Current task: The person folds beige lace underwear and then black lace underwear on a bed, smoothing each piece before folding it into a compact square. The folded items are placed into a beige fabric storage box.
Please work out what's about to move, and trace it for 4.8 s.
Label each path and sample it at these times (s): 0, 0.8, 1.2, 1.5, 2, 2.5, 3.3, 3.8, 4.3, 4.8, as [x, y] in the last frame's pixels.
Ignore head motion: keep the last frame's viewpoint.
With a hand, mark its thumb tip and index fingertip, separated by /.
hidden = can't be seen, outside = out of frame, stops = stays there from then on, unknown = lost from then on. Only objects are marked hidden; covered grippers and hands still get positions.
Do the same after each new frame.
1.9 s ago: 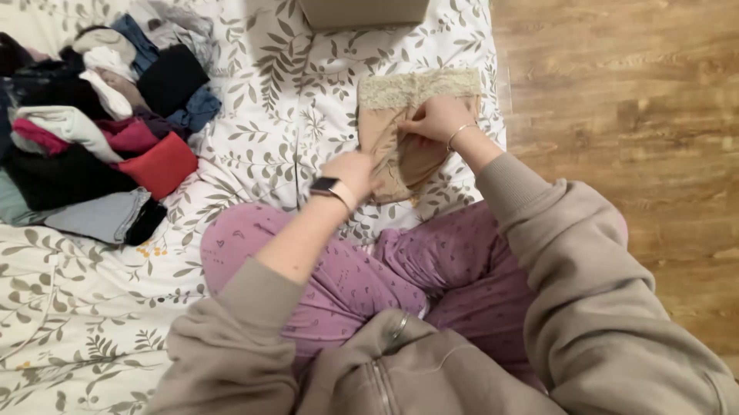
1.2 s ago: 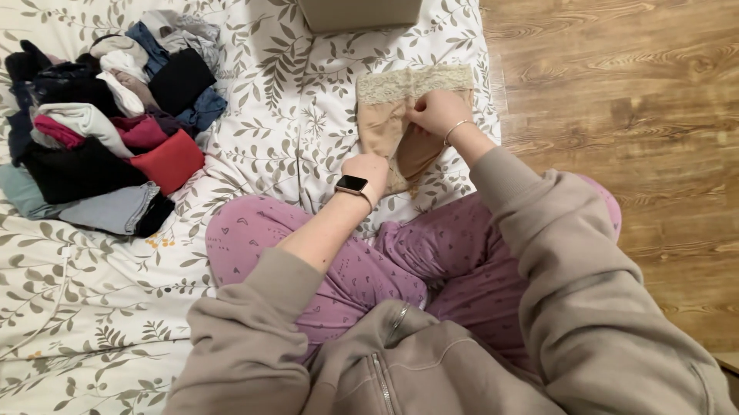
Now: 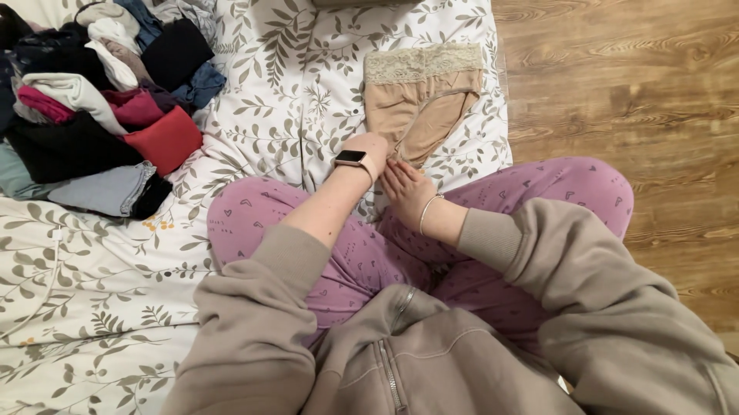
left hand: [381, 151]/[378, 154] [391, 186]/[380, 167] [364, 122]/[362, 131] [375, 138]/[371, 132] [378, 191]/[368, 181] [383, 179]/[387, 184] [404, 171]/[383, 135] [422, 205]/[392, 173] [408, 77]/[394, 50] [403, 86]/[381, 52]
right hand: [389, 195]/[378, 174] [387, 173]/[397, 169] [384, 147]/[367, 141] [385, 157]/[382, 169] [381, 96]/[372, 86] [369, 110]/[360, 70] [357, 99]/[352, 67] [357, 115]/[359, 65] [387, 87]/[381, 57] [393, 94]/[398, 49]

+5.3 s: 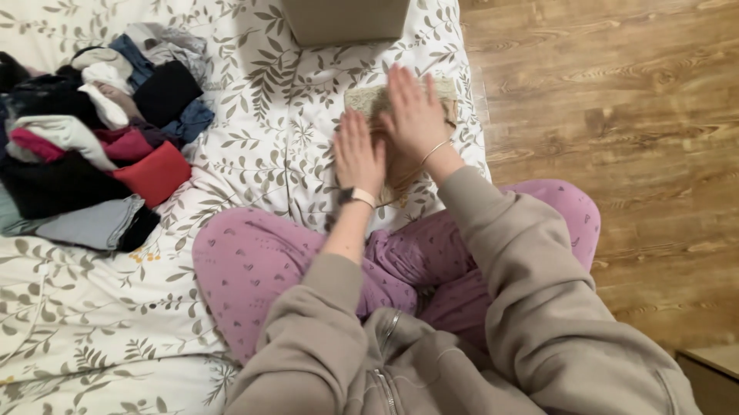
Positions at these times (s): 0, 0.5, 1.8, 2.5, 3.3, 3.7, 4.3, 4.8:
beige lace underwear: [396, 134] [396, 141] [382, 144] [375, 142] stops
left hand: [382, 139]/[358, 111] [412, 217]/[371, 199] [372, 103]/[368, 108] [355, 117]/[348, 114] [376, 127]/[351, 94] [386, 113]/[366, 86] [350, 87]/[343, 91] [347, 84]/[346, 85]
right hand: [376, 113]/[387, 70] [363, 152]/[375, 105] [378, 114]/[371, 102] [385, 106]/[379, 103] [379, 118]/[389, 76] [371, 117]/[376, 82] [385, 90]/[397, 61] [389, 88]/[393, 61]

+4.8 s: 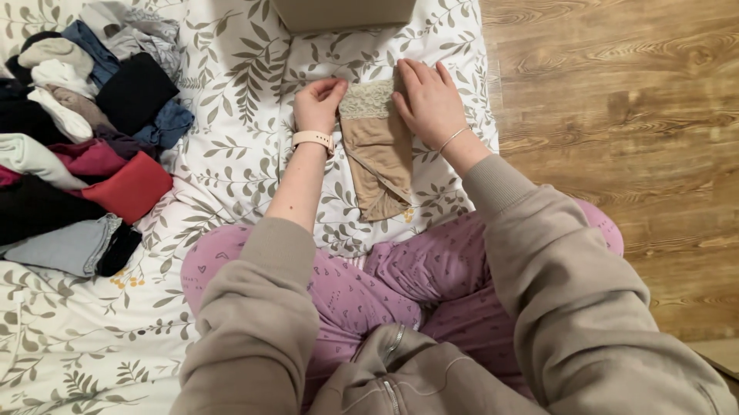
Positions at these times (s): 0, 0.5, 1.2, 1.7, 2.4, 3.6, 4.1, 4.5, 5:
left hand: [345, 83]/[343, 82] [397, 135]/[374, 92] [407, 154]/[412, 120] [423, 164]/[414, 117] [422, 167]/[410, 116] [358, 145]/[359, 101] [385, 216]/[370, 199] [381, 211]/[380, 214] [351, 142]/[354, 133]
right hand: [394, 93]/[399, 60] [372, 137]/[370, 95] [415, 197]/[422, 191] [413, 189]/[411, 196] [398, 220]/[401, 222] [366, 212]/[368, 229] [379, 161]/[346, 143] [368, 163]/[345, 138] [362, 182]/[346, 168]

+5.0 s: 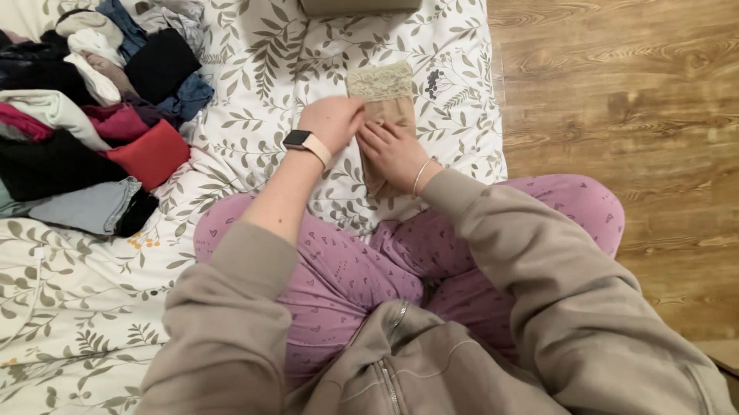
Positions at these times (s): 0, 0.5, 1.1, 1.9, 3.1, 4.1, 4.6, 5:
beige lace underwear: [385, 126] [381, 127] [385, 122] [383, 120] [381, 111] [389, 142] stops
left hand: [361, 113]/[364, 106] [349, 88]/[340, 96] [358, 73]/[349, 73] [385, 65]/[410, 56] [352, 51]/[350, 67] [360, 140]/[362, 136] [370, 120]/[359, 132] [363, 113]/[358, 122]
right hand: [370, 153]/[355, 140] [406, 79]/[400, 75] [401, 72]/[411, 78] [371, 110]/[361, 89] [408, 54]/[409, 53] [424, 132]/[422, 131] [407, 119]/[418, 124] [403, 116]/[414, 121]

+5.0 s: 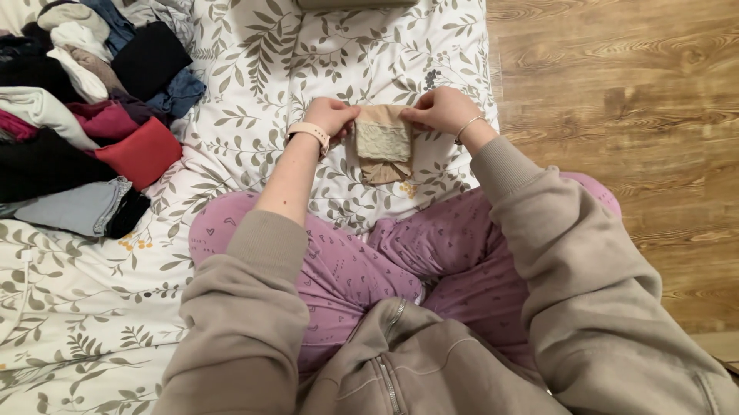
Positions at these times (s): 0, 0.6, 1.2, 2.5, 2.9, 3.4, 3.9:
left hand: [360, 112]/[355, 120] [359, 102]/[352, 108] [360, 99]/[354, 107] [403, 104]/[388, 66] [396, 138]/[374, 96] [378, 143]/[346, 102] [371, 131]/[368, 113]
right hand: [400, 115]/[412, 120] [405, 100]/[415, 103] [403, 92]/[418, 107] [369, 117]/[364, 82] [373, 131]/[374, 89] [394, 129]/[410, 81] [380, 221]/[389, 210]

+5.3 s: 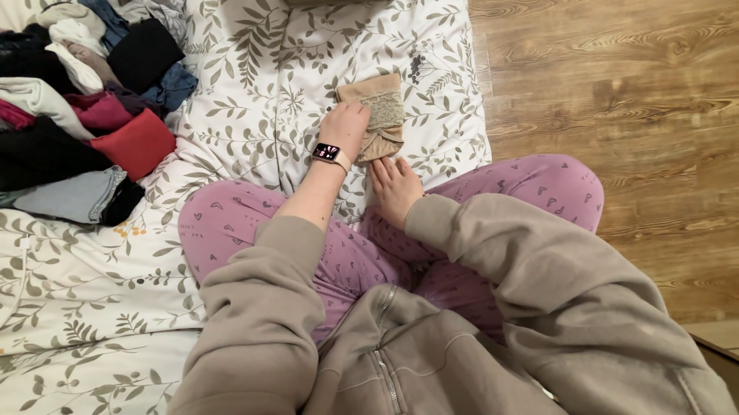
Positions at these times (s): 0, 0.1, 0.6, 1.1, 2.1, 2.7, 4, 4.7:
beige lace underwear: [373, 118] [372, 117] [373, 116] [373, 106] [372, 99] [371, 94] [369, 93] [369, 99]
left hand: [364, 122]/[363, 115] [369, 126]/[366, 116] [371, 118]/[372, 115] [365, 114]/[364, 109] [361, 116]/[360, 112] [366, 116]/[364, 112] [362, 107]/[361, 100] [378, 148]/[381, 124]
right hand: [373, 212]/[370, 164] [373, 212]/[370, 165] [373, 212]/[370, 165] [371, 197]/[364, 150] [366, 161]/[363, 122] [359, 162]/[355, 125] [364, 132]/[362, 120] [385, 101]/[387, 98]

